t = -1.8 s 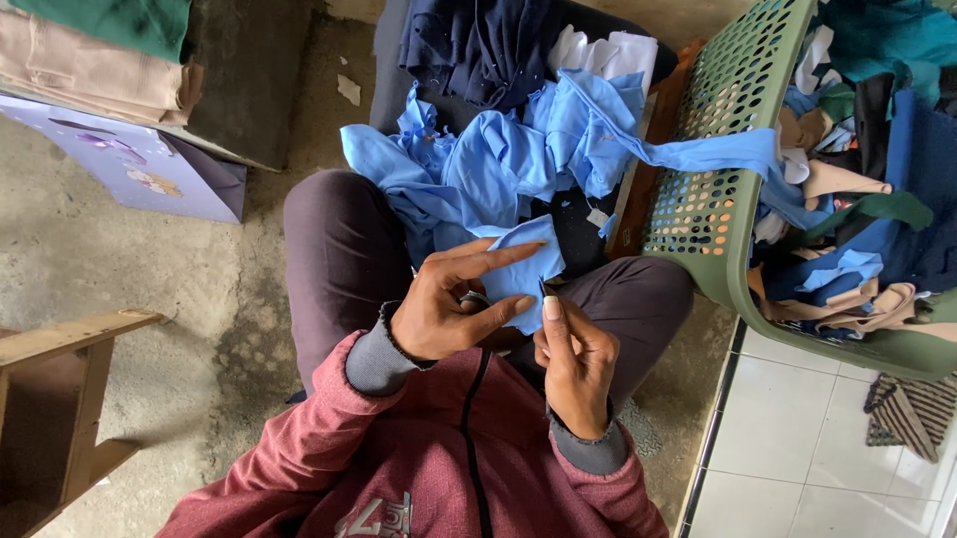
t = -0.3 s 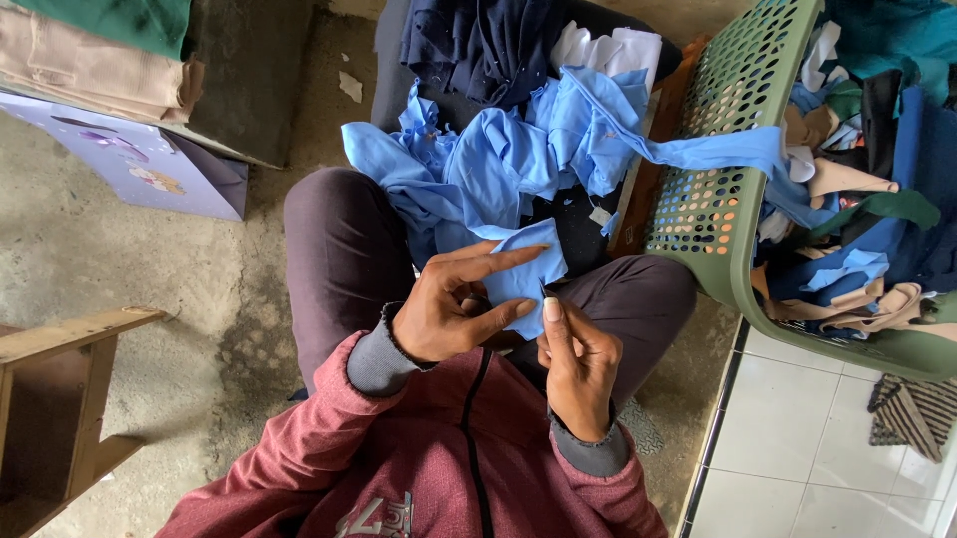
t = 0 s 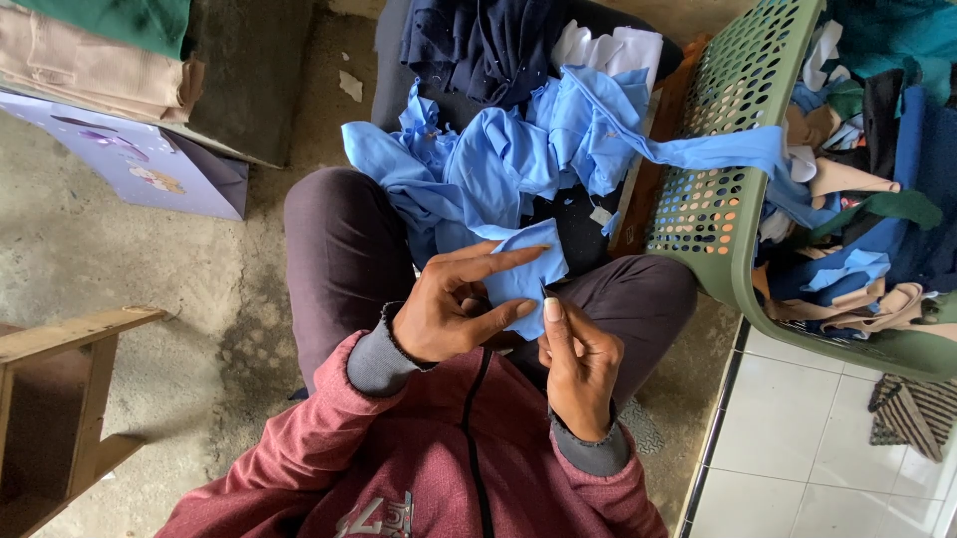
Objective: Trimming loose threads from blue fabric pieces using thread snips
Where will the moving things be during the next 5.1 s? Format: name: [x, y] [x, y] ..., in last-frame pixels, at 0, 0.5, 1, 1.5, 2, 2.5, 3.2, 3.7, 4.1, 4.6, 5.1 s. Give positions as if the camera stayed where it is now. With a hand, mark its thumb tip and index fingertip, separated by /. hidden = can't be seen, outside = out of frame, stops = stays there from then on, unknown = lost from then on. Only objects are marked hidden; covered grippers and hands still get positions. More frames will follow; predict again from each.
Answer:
left hand: [524, 301]/[533, 247] [523, 301]/[532, 248] [529, 307]/[539, 255] [533, 309]/[542, 256] [534, 309]/[542, 254] [533, 308]/[541, 254] [532, 311]/[542, 255] [534, 313]/[544, 258] stops

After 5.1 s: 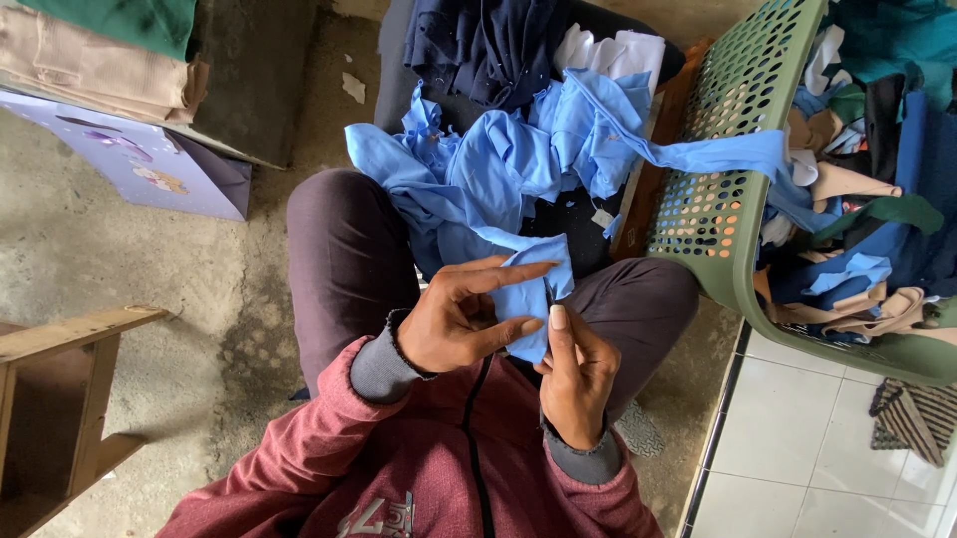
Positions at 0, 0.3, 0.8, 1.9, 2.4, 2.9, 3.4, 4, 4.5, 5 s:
right hand: [558, 316]/[537, 324] [554, 314]/[534, 332] [553, 312]/[532, 345] [553, 308]/[531, 345] [551, 302]/[528, 334] [552, 311]/[538, 349] [550, 302]/[527, 333] [546, 299]/[525, 337] [548, 293]/[524, 332] [551, 309]/[529, 342]

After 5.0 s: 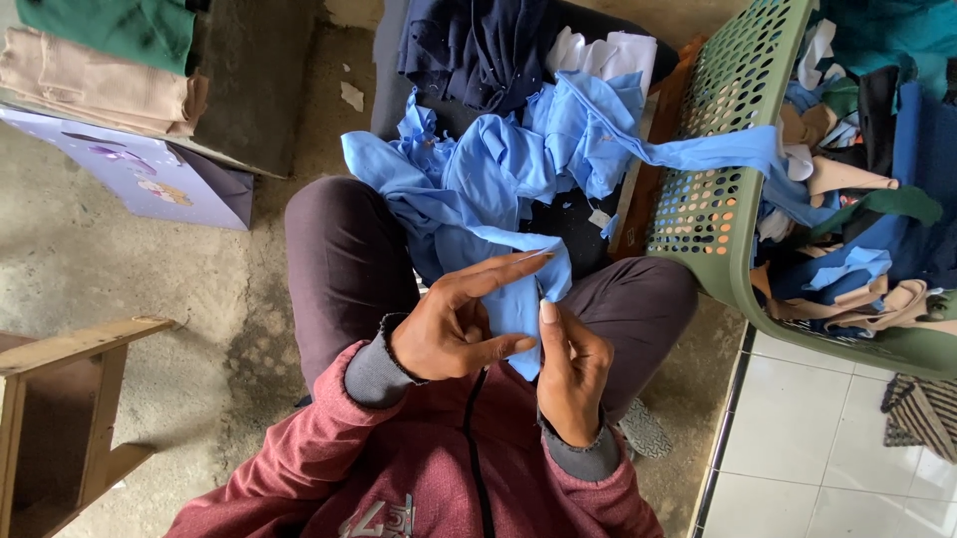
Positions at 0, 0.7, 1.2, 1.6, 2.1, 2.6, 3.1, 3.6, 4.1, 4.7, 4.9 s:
light blue fabric piece: [519, 299] [519, 301] [520, 301] [521, 301] [522, 301] [519, 302] [518, 305] [517, 308] [517, 310] [514, 314] [499, 304]
metal thread snips: [544, 302] [543, 299] [544, 299] [544, 299] [545, 299] [544, 302] [546, 297] [547, 299] [547, 298] [545, 307] [546, 331]
left hand: [532, 340]/[547, 253] [531, 344]/[549, 256] [529, 347]/[547, 256] [529, 347]/[548, 257] [531, 346]/[551, 255] [531, 346]/[549, 254] [530, 355]/[549, 256] [528, 361]/[550, 259] [524, 360]/[549, 260] [516, 365]/[540, 252] [495, 347]/[516, 234]
right hand: [546, 310]/[525, 343] [545, 301]/[531, 346] [545, 301]/[532, 350] [545, 300]/[530, 346] [546, 299]/[529, 346] [543, 312]/[523, 342] [542, 308]/[525, 332] [549, 307]/[535, 343] [548, 304]/[535, 342] [548, 313]/[525, 329] [531, 339]/[526, 352]

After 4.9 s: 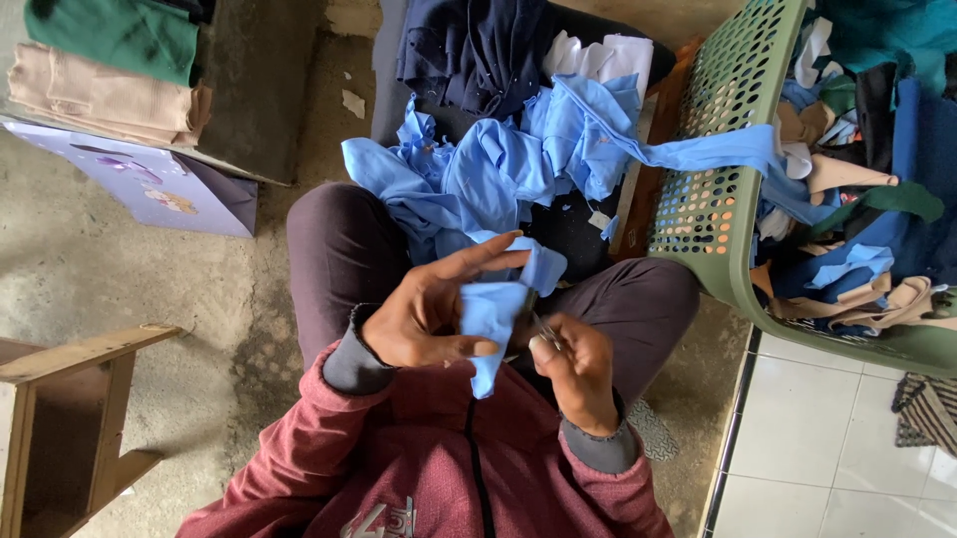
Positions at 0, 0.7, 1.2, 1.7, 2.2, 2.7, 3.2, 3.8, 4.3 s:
light blue fabric piece: [496, 306] [482, 315] [515, 292] [508, 291] [506, 291] [513, 287] [519, 302] [504, 302] [502, 304]
metal thread snips: [546, 333] [566, 283] [574, 278] [571, 286] [576, 280] [572, 283] [573, 287] [558, 292] [553, 287]
left hand: [493, 349]/[513, 236] [468, 343]/[510, 266] [505, 298]/[507, 284] [502, 284]/[504, 279] [514, 272]/[514, 268] [506, 277]/[506, 282] [522, 318]/[509, 273] [499, 307]/[520, 308] [487, 302]/[520, 304]
right hand: [531, 341]/[526, 354] [532, 300]/[532, 292] [533, 291]/[539, 280] [531, 296]/[538, 288] [545, 281]/[544, 278] [549, 280]/[542, 283] [544, 287]/[544, 294] [530, 290]/[531, 301] [524, 282]/[525, 293]

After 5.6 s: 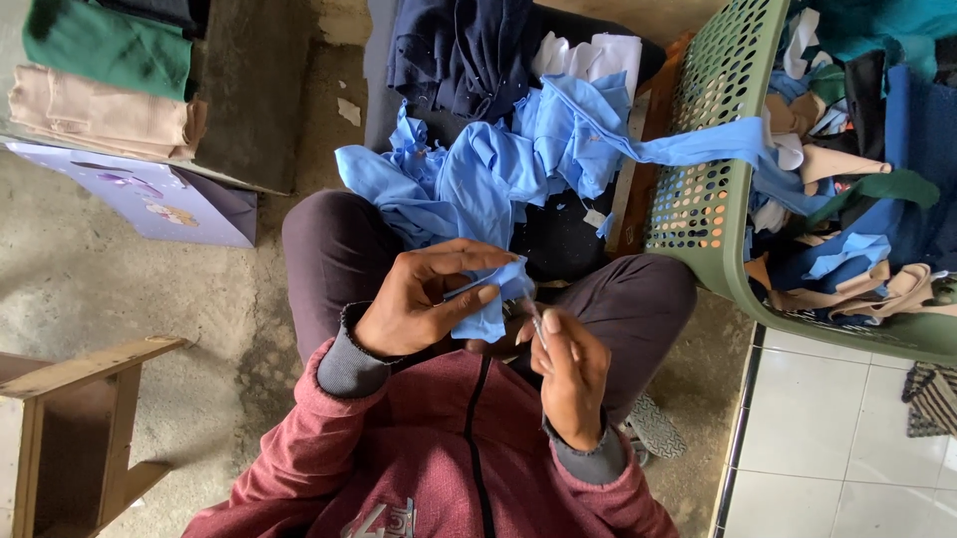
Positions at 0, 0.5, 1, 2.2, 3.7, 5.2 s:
light blue fabric piece: [490, 296] [493, 298] [495, 298] [493, 306] [490, 258] [479, 283]
metal thread snips: [537, 321] [518, 321] [522, 313] [518, 307] [566, 248] [570, 284]
left hand: [494, 289]/[515, 262] [499, 294]/[520, 264] [505, 294]/[525, 265] [509, 304]/[529, 269] [502, 307]/[499, 267] [506, 289]/[522, 244]
right hand: [547, 321]/[523, 327] [528, 326]/[507, 355] [529, 314]/[512, 353] [526, 311]/[508, 334] [513, 265]/[558, 273] [515, 292]/[521, 298]

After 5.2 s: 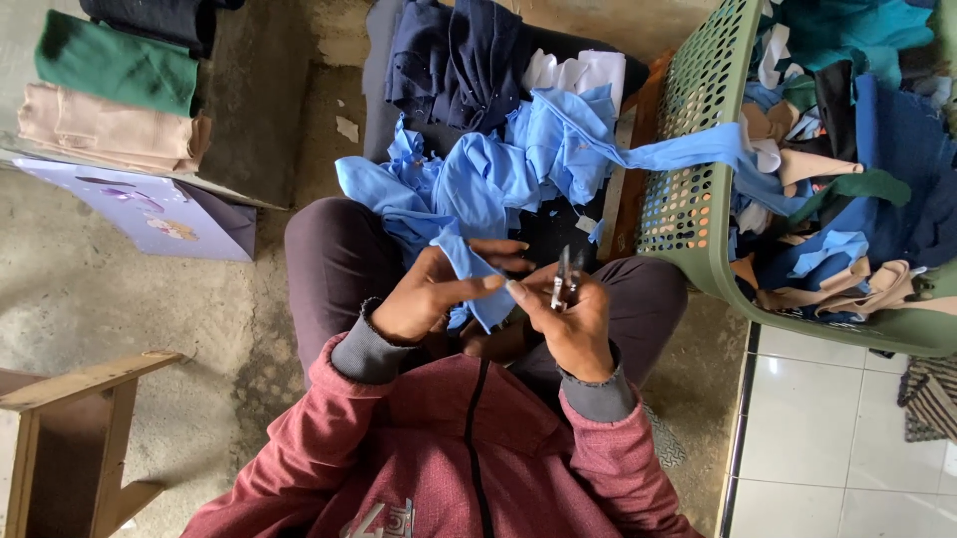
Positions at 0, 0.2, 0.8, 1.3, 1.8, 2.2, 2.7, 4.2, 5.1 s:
light blue fabric piece: [477, 278] [482, 282] [502, 273] [506, 247] [500, 208] [513, 138] [511, 109] [505, 107] [501, 107]
metal thread snips: [564, 279] [576, 278] [615, 269] [641, 268] [638, 249] [649, 175] [608, 130] [573, 139] [567, 146]
left hand: [503, 282]/[517, 241] [507, 305]/[512, 267] [528, 326]/[519, 216] [532, 294]/[519, 190] [543, 232]/[531, 183] [560, 153]/[557, 87] [551, 120]/[544, 61] [550, 124]/[534, 62] [549, 123]/[524, 58]
right hand: [511, 288]/[517, 294] [520, 281]/[535, 274] [554, 264]/[561, 264] [563, 264]/[587, 245] [566, 258]/[575, 219] [588, 169]/[574, 176] [558, 120]/[549, 127] [578, 147]/[579, 116] [576, 156]/[576, 133]

